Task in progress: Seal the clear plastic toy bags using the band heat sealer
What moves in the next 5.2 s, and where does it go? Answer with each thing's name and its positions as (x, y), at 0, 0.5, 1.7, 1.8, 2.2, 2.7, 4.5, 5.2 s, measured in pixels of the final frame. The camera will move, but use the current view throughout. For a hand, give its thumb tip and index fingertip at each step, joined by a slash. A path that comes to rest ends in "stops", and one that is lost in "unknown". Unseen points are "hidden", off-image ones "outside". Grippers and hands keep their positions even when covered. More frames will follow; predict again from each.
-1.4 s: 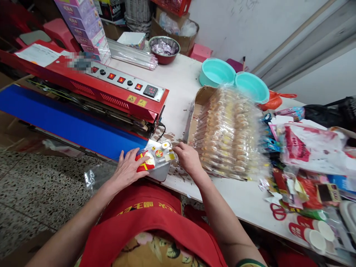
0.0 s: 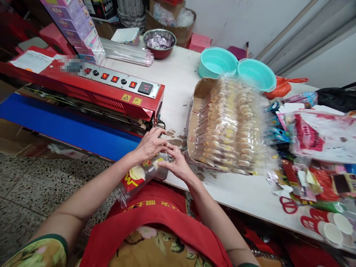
clear bag with toy fries set: (142, 172) (141, 163) (94, 130) (94, 130) hidden hidden hidden hidden
clear bag with toy fries set: hidden hidden hidden hidden (260, 160) (332, 156) (121, 144) (77, 121)
left hand: (166, 146)/(166, 148) (155, 136)/(152, 138) (163, 132)/(154, 112) (189, 138)/(186, 118) (212, 164)/(220, 162) (252, 148)/(243, 144) (120, 127)/(111, 125) (223, 150)/(225, 150)
right hand: (159, 160)/(160, 149) (160, 146)/(162, 148) (179, 119)/(175, 122) unknown

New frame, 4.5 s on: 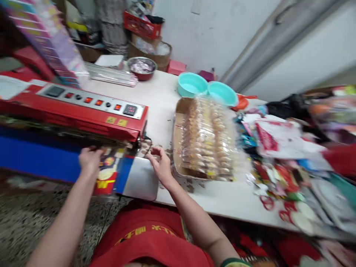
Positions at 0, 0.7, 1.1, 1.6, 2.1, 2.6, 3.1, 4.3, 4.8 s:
clear bag with toy fries set: (108, 171) (63, 155) (18, 141) (18, 141) hidden hidden hidden hidden hidden
clear bag with toy fries set: hidden (215, 165) (189, 170) (145, 180) (139, 178) (137, 183) (133, 186) (112, 170) (44, 159)
left hand: (107, 148)/(97, 147) (204, 163)/(205, 163) (183, 141)/(179, 142) (148, 166)/(143, 153) (140, 170)/(136, 158) (138, 176)/(136, 163) (136, 153)/(135, 152) (106, 147)/(98, 146) (172, 199)/(178, 171)
right hand: (150, 156)/(155, 149) (220, 175)/(225, 173) (199, 145)/(201, 145) (160, 148)/(162, 150) (155, 166)/(162, 146) (156, 160)/(162, 144) (148, 158)/(151, 157) (145, 149)/(147, 152) unknown

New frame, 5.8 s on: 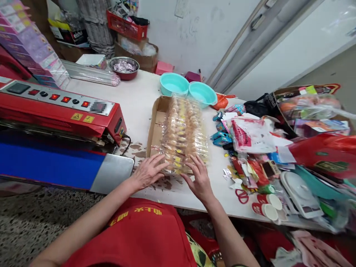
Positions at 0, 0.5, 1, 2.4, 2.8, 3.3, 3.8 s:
clear bag with toy fries set: (175, 163) (175, 158) (182, 150) (102, 175) (81, 167) (34, 152) hidden
left hand: (160, 172)/(168, 162) (159, 157)/(167, 157) (175, 137)/(174, 133) unknown
right hand: (183, 173)/(185, 163) (181, 168)/(182, 161) (192, 144)/(195, 146) (116, 148)/(123, 144) (110, 142)/(118, 138) (180, 145)/(181, 142) (185, 177)/(187, 175)

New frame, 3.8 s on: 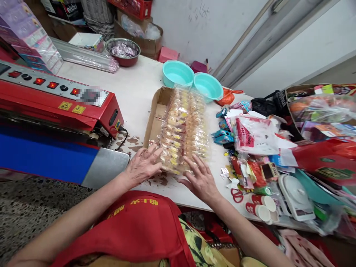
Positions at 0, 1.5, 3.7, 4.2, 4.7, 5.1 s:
clear bag with toy fries set: (172, 161) (57, 163) hidden hidden hidden hidden
stack of clear toy bags: (176, 125) (176, 125) (177, 126) (174, 130) (172, 123) (169, 121)
left hand: (158, 168)/(162, 168) (57, 141)/(42, 141) unknown
right hand: (181, 177)/(183, 176) (116, 150)/(120, 144) (173, 140)/(190, 135) (171, 145)/(185, 136) unknown

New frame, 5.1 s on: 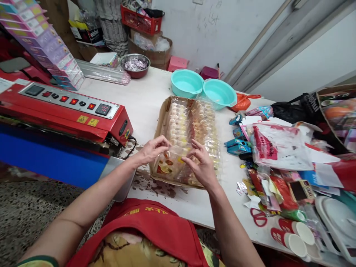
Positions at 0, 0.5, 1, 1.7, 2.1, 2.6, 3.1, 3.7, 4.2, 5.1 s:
clear bag with toy fries set: (175, 159) (134, 161) (98, 180) (106, 173) (111, 169) (102, 170) (104, 170) (103, 170) (101, 170) (105, 168)
left hand: (169, 147)/(169, 146) (127, 169)/(128, 161) (84, 179)/(86, 171) (60, 199)/(61, 203) (53, 204)/(56, 206) (105, 172)/(107, 163) (113, 180)/(108, 165) (114, 179)/(108, 165) (114, 179)/(108, 165) (110, 173)/(113, 168)
right hand: (182, 157)/(185, 158) (166, 141)/(170, 144) (130, 161)/(133, 160) (127, 155)/(135, 153) (130, 152)/(136, 150) (130, 151)/(138, 148) (117, 166)/(121, 166) (117, 167)/(118, 168) (133, 148)/(137, 148) (125, 161)/(134, 144)

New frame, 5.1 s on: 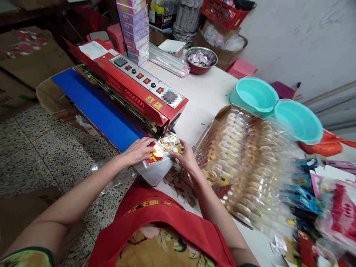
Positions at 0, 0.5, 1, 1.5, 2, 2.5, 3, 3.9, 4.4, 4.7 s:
clear bag with toy fries set: (158, 151) (159, 149) (158, 149) (154, 154) (142, 167) (145, 164) (146, 158) (116, 118) stops
clear bag with toy fries set: hidden hidden hidden hidden hidden hidden hidden (224, 175) (247, 186) (209, 185)
left hand: (153, 156)/(156, 153) (154, 159)/(158, 159) (154, 152)/(153, 152) (157, 148)/(157, 148) (161, 144)/(161, 146) (159, 138)/(157, 139) (158, 131)/(153, 132) (209, 170)/(220, 162) (246, 181)/(251, 157) (218, 167)/(212, 142)
right hand: (169, 151)/(179, 139) (159, 155)/(179, 135) (159, 155)/(179, 135) (165, 151)/(173, 140) (158, 156)/(161, 146) (164, 146)/(165, 148) (164, 139)/(169, 138) (232, 183)/(238, 178) (280, 190)/(280, 194) (252, 168)/(247, 167)

